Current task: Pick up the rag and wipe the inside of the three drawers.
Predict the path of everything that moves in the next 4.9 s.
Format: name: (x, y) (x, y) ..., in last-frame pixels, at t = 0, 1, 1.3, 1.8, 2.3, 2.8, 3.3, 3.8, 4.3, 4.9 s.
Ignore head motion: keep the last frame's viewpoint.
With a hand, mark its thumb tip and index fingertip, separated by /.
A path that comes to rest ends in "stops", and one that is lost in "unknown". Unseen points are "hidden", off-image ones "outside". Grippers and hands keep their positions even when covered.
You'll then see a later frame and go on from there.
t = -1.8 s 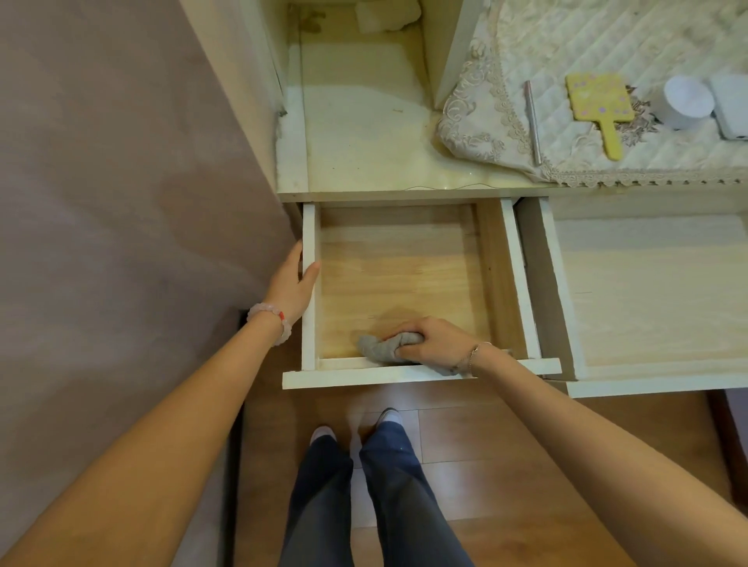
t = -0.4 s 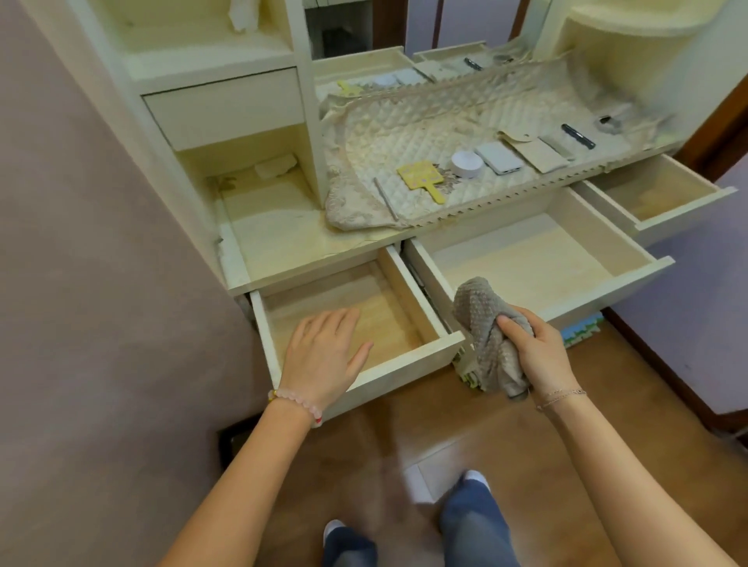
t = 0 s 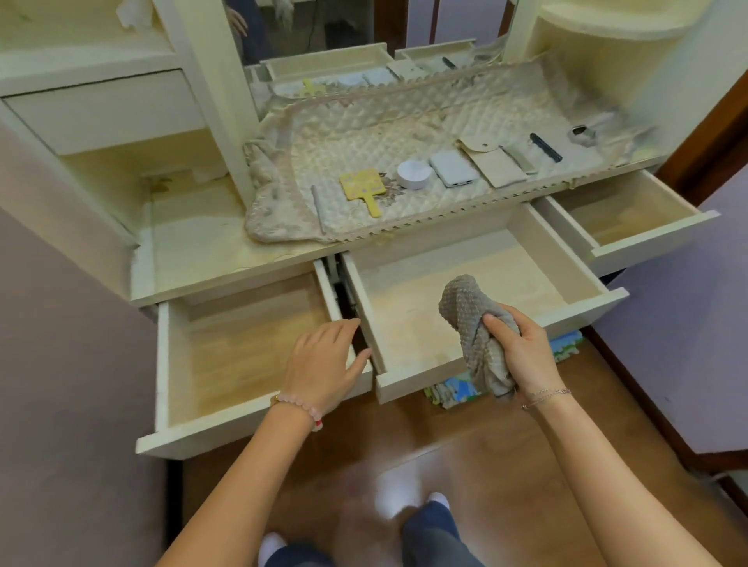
gray cleaning rag: (477, 331) (460, 276) (443, 272) (443, 275) (499, 245) (499, 245) (430, 266) (375, 283) (384, 299) (438, 278)
left hand: (374, 345)/(359, 315) (377, 294)/(355, 268) (376, 293)/(356, 263) (372, 299)/(351, 268) (381, 293)/(352, 267) (377, 297)/(354, 266) (376, 301)/(355, 266) (376, 299)/(357, 269) (375, 295)/(356, 268) (371, 290)/(357, 269)
right hand: (485, 315)/(477, 305) (464, 264)/(456, 259) (448, 280)/(444, 264) (437, 285)/(438, 266) (497, 251)/(502, 239) (491, 246)/(498, 234) (421, 273)/(423, 258) (368, 291)/(367, 280) (384, 319)/(374, 297) (444, 292)/(434, 273)

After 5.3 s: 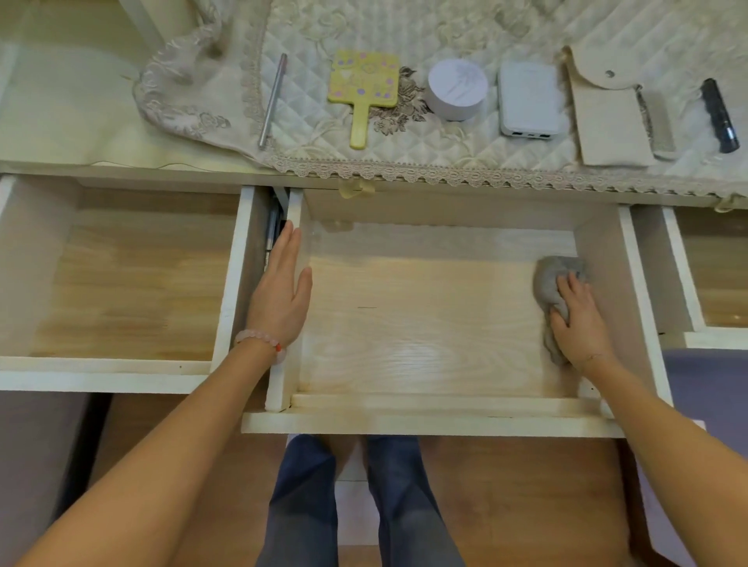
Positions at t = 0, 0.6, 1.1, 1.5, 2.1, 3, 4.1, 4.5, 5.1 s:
gray cleaning rag: (557, 295) (434, 294) (334, 353) (384, 359) (539, 354) (450, 350) outside outside outside
small white drawer with wooden bottom: (705, 271) (705, 271) (705, 271) (705, 271) (705, 271) (705, 271) (705, 271) (705, 271) outside
left hand: (307, 264)/(297, 224) (305, 268)/(296, 227) (302, 269)/(298, 229) (304, 271)/(298, 230) (316, 277)/(297, 231) (317, 292)/(303, 248) (672, 325)/(633, 283) outside (708, 286)/(672, 235)
right hand: (554, 306)/(562, 274) (407, 315)/(426, 282) (335, 378)/(318, 356) (393, 375)/(373, 370) (552, 381)/(526, 365) (472, 373)/(447, 343) outside outside outside

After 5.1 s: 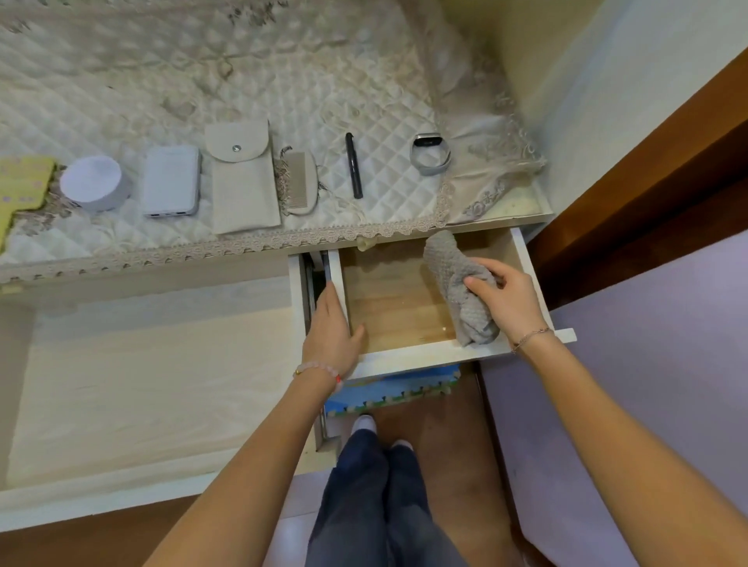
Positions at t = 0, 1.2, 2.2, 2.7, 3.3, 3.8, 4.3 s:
gray cleaning rag: (459, 288) (462, 325) (446, 296) (471, 267) (471, 269) (389, 279) (376, 294)
small white drawer with wooden bottom: (430, 304) (441, 333) stops
left hand: (360, 318)/(326, 277) (369, 385)/(336, 335) (364, 308)/(330, 266) (357, 316)/(335, 270) (357, 316)/(333, 271) (362, 311)/(333, 269) (360, 308)/(333, 269)
right hand: (469, 277)/(466, 258) (468, 316)/(463, 297) (434, 317)/(436, 285) (464, 277)/(472, 254) (459, 274)/(469, 252) (377, 294)/(376, 273) (371, 320)/(363, 298)

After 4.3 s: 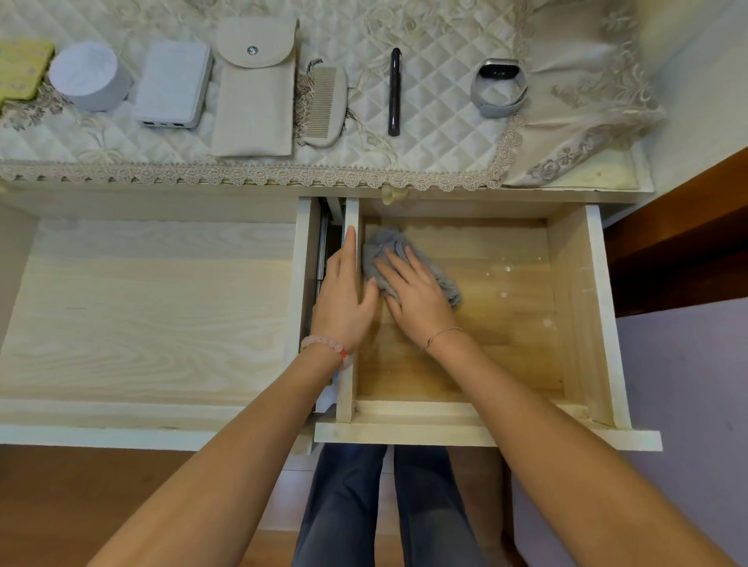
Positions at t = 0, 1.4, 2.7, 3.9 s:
gray cleaning rag: (397, 262) (397, 307) (450, 362) (491, 363)
left hand: (373, 274)/(348, 222) (368, 280)/(351, 236) stops
right hand: (385, 292)/(381, 264) (382, 338)/(370, 311) (462, 385)/(432, 366) (504, 389)/(478, 369)

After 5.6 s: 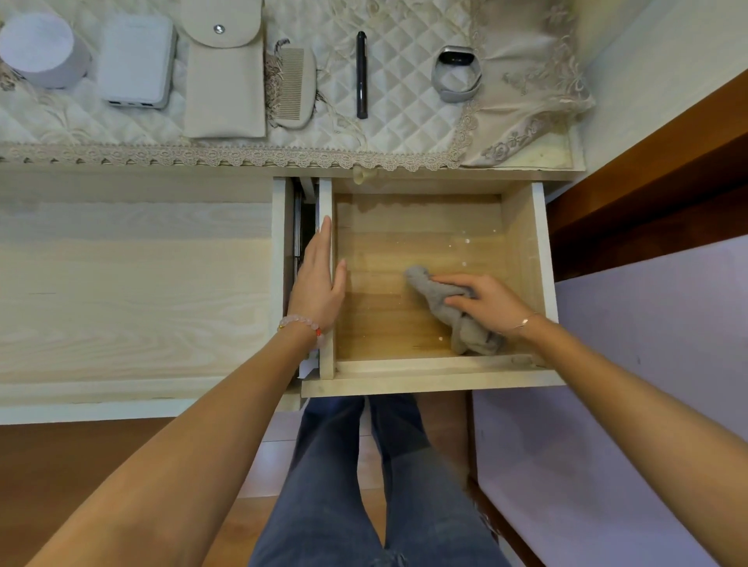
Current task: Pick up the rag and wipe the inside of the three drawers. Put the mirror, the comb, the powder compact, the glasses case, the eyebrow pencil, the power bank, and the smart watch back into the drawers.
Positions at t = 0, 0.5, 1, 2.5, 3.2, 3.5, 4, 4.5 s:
gray cleaning rag: (452, 311) (437, 359) (491, 357) (500, 327) (536, 241) (496, 235) (306, 289) outside
left hand: (342, 256)/(324, 214) (343, 256)/(324, 214) (345, 257)/(324, 215) (346, 259)/(326, 217) (356, 204)/(330, 161) (310, 218)/(281, 168) (53, 531)/outside outside
right hand: (444, 298)/(426, 275) (438, 363)/(418, 356) (486, 359)/(470, 351) (495, 306)/(484, 308) (552, 212)/(540, 189) (511, 199)/(496, 175) (272, 257)/(250, 251) outside

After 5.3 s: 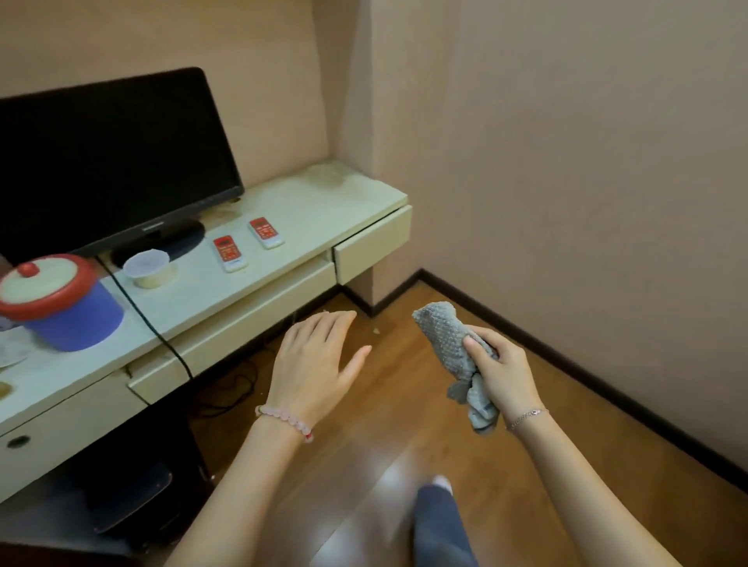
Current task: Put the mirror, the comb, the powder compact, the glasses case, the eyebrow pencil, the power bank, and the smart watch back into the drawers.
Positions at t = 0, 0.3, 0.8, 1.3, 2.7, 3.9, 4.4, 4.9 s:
gray cleaning rag: (460, 360) (417, 267) (371, 199) (331, 171) (327, 178) (327, 201) (331, 203) (333, 190)
left hand: (366, 344)/(350, 320) (354, 263)/(337, 254) (328, 202)/(313, 202) (297, 177)/(286, 180) (307, 184)/(304, 186) (298, 207)/(291, 207) (318, 217)/(305, 216) (307, 186)/(298, 190)
right hand: (466, 338)/(453, 329) (418, 254)/(408, 249) (369, 192)/(364, 191) (331, 168)/(324, 168) (328, 172)/(325, 172) (334, 190)/(336, 188) (349, 205)/(348, 200) (339, 171)/(334, 158)

